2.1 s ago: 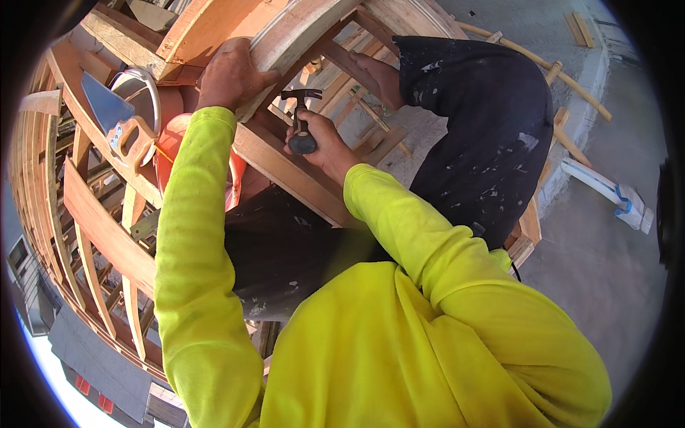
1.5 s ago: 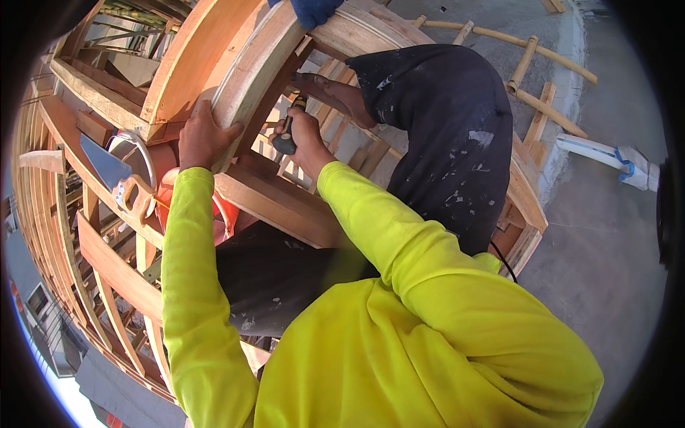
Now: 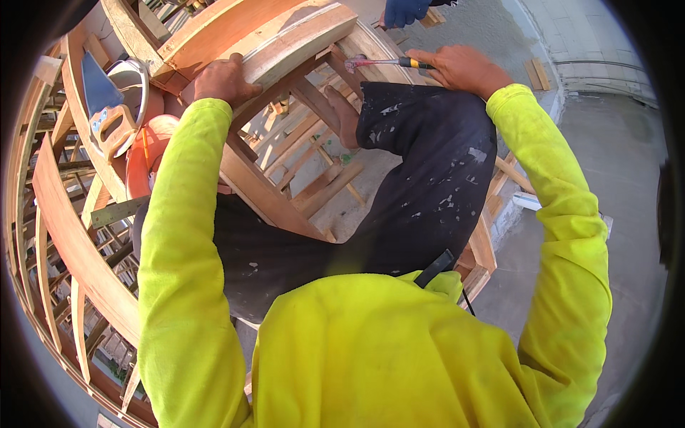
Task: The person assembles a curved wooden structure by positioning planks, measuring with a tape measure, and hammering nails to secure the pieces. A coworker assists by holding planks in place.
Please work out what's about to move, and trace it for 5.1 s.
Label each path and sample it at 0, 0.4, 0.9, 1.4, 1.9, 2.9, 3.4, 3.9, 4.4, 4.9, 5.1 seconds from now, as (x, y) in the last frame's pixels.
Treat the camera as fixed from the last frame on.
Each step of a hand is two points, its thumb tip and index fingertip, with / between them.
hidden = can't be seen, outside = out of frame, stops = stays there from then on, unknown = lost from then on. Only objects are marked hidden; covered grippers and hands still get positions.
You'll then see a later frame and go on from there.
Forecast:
claw hammer with red shaft and black-yellow grip: (396, 62) (370, 93) (389, 54) (395, 72) (419, 31) (385, 57) (407, 43) (404, 8) (384, 28) (384, 21) (440, 14)
plywood panel with timber edge: (289, 51) (292, 52) (280, 59) (286, 58) (283, 58) (278, 54) (276, 57) (278, 56) (292, 52) stops
left hand: (258, 88)/(235, 68) (254, 91)/(235, 68) (245, 97)/(226, 75) (245, 100)/(226, 78) (242, 106)/(223, 82) (270, 78)/(250, 43) (262, 88)/(244, 48) (263, 88)/(249, 46) (277, 81)/(260, 45) stops
right hand: (429, 69)/(407, 51) (415, 84)/(391, 69) (429, 83)/(411, 54) (435, 81)/(419, 60) (425, 43)/(415, 50) (401, 69)/(392, 78) (416, 57)/(398, 59) (427, 44)/(424, 33) (406, 50)/(405, 38) (403, 45)/(401, 34) (440, 29)/(429, 27)

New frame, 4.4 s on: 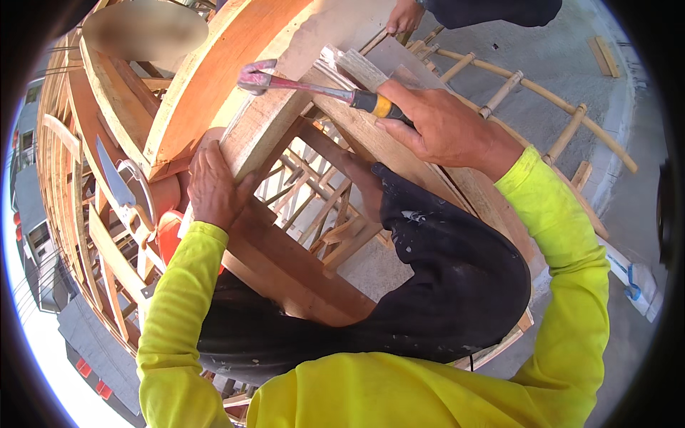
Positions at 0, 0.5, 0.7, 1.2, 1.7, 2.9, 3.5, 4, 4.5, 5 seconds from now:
claw hammer with red shaft and black-yellow grip: (334, 93) (331, 80) (418, 43) (411, 71) (367, 120) (299, 141) (301, 200) (295, 207) (305, 210) (289, 242)
plywood panel with timber edge: (257, 131) (255, 129) (257, 130) (252, 130) (251, 133) (250, 155) (243, 168) (237, 171) (245, 151) (244, 147)
left hand: (250, 173)/(215, 142) (249, 174)/(214, 145) (249, 174)/(215, 144) (247, 181)/(209, 146) (241, 183)/(209, 141) (236, 186)/(220, 149) (239, 189)/(220, 158) (234, 190)/(216, 161) (238, 173)/(216, 140) (243, 177)/(220, 145)
right hand: (378, 126)/(377, 96) (371, 118)/(369, 89) (418, 88)/(405, 75) (401, 111)/(399, 126) (382, 151)/(380, 153) (338, 167)/(337, 130) (290, 205)/(293, 200) (282, 213)/(287, 201) (297, 223)/(304, 209) (289, 262)/(294, 255)

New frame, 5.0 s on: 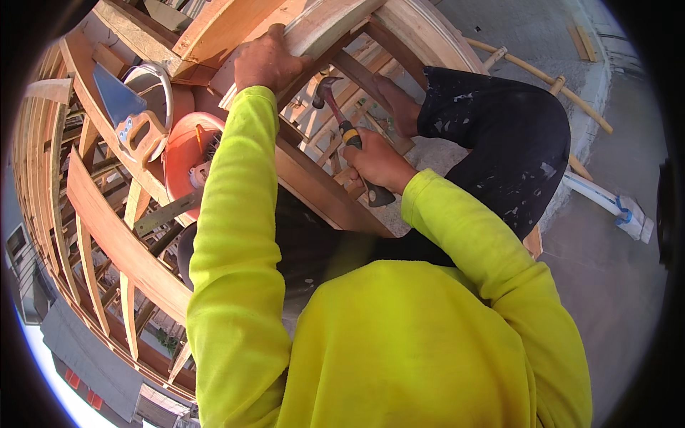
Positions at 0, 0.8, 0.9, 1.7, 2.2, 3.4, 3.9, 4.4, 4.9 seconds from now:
claw hammer with red shaft and black-yellow grip: (347, 128) outside outside (293, 4) (266, 69) (355, 35) (366, 30) outside outside
plywood panel with timber edge: (312, 34) (278, 74) (270, 73) (289, 68) (292, 65) (313, 62) (317, 61) (331, 70) (339, 78)
left hand: (306, 60)/(280, 33) (327, 27)/(289, 30) (317, 30)/(282, 35) (282, 64)/(281, 115) (286, 69)/(284, 104) (285, 104)/(298, 111) (283, 106)/(295, 116) (269, 120)/(279, 138) (256, 128)/(272, 144)
right hand: (347, 150)/(349, 146) (357, 6)/(330, 1) (356, 7)/(329, 2) (335, 1)/(312, 5) (279, 59)/(264, 67) (388, 49)/(381, 40) (395, 47)/(388, 38) (401, 0)/outside outside

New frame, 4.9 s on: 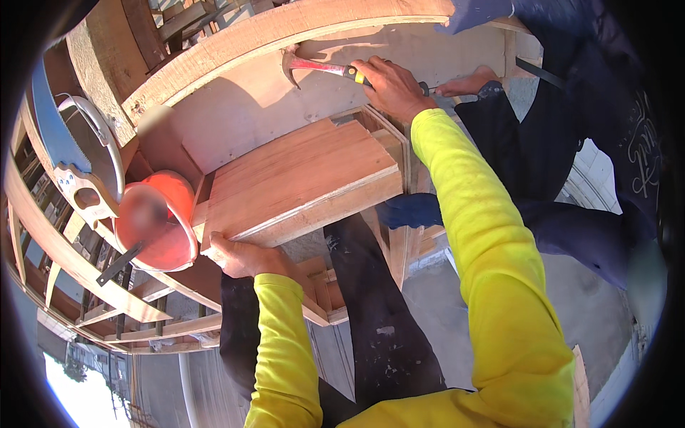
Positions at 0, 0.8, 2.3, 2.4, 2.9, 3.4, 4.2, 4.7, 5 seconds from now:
claw hammer with red shaft and black-yellow grip: (345, 72) (347, 71) (347, 71) (347, 71) (347, 71) (347, 71) (323, 104) (226, 146) (223, 148)
plywood panel with timber edge: (298, 184) (297, 184) (289, 182) (286, 183) (282, 186) (287, 189) (274, 196) stops
left hand: (213, 231)/(221, 228) (201, 231)/(206, 225) (215, 229)/(218, 224) (216, 226)/(219, 222) (216, 228)/(218, 225) (224, 234)/(219, 231) (230, 245)/(243, 222) (233, 237)/(238, 218) (235, 235)/(242, 217)
right hand: (369, 85)/(356, 63) (431, 111)/(421, 102) (387, 152)/(391, 150) (387, 145)/(384, 148) (394, 148)/(387, 154) (402, 151)/(411, 139) (336, 119)/(324, 97) (222, 158)/(217, 146) (225, 160)/(220, 148)

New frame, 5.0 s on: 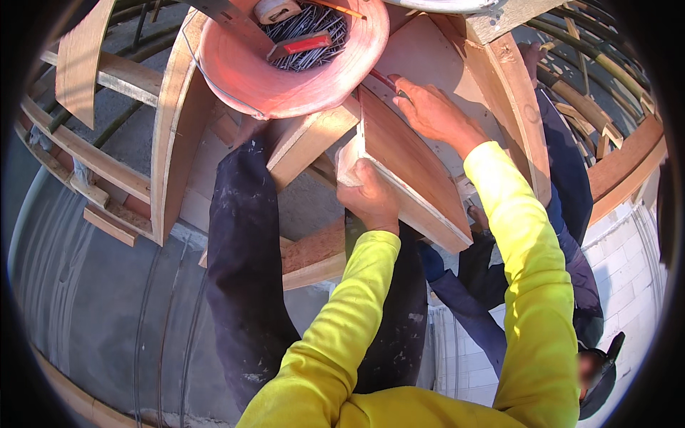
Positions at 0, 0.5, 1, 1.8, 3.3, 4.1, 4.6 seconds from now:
claw hammer with red shaft and black-yellow grip: (396, 89) (430, 152) (447, 172) (434, 161) (384, 92) (386, 79) (394, 91)
orange bucket of nails and tools: (292, 43) (292, 43) (278, 63) (183, 227) (196, 189) stops
left hand: (356, 161)/(365, 152) (351, 160)/(338, 146) (248, 129)/(249, 123) (214, 258)/(218, 251) (399, 163)/(355, 155) (404, 169)/(354, 160) (397, 167)/(354, 160)
right hand: (402, 105)/(399, 89) (410, 167)/(432, 145) (409, 202)/(445, 162) (412, 209)/(436, 168) (399, 112)/(396, 88) (401, 108)/(398, 76) (404, 119)/(403, 90)

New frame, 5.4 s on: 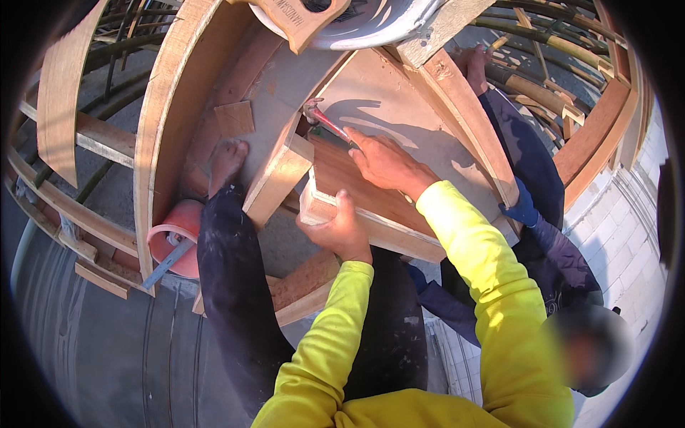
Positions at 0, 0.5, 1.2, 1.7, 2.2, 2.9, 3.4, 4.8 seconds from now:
claw hammer with red shaft and black-yellow grip: (345, 136) (398, 188) (366, 222) (364, 216) (367, 216) (342, 246) (406, 290) (375, 318)
plywood panel with timber edge: (366, 199) (365, 201) (360, 193) (361, 196) (363, 194) (353, 188) (368, 198) (387, 214)
left hand: (336, 190)/(311, 194) (318, 196)/(303, 194) (289, 211)/(294, 200) (296, 204)/(301, 195) (297, 199)/(300, 191) (297, 200)/(299, 189) (295, 214)/(304, 202) (352, 228)/(379, 197)
right hand: (357, 153)/(351, 128) (405, 218)/(403, 181) (396, 239)/(376, 218) (397, 245)/(368, 236) (396, 248)/(371, 231) (391, 246)/(360, 231) (396, 313)/(409, 287) (375, 303)/(388, 292)

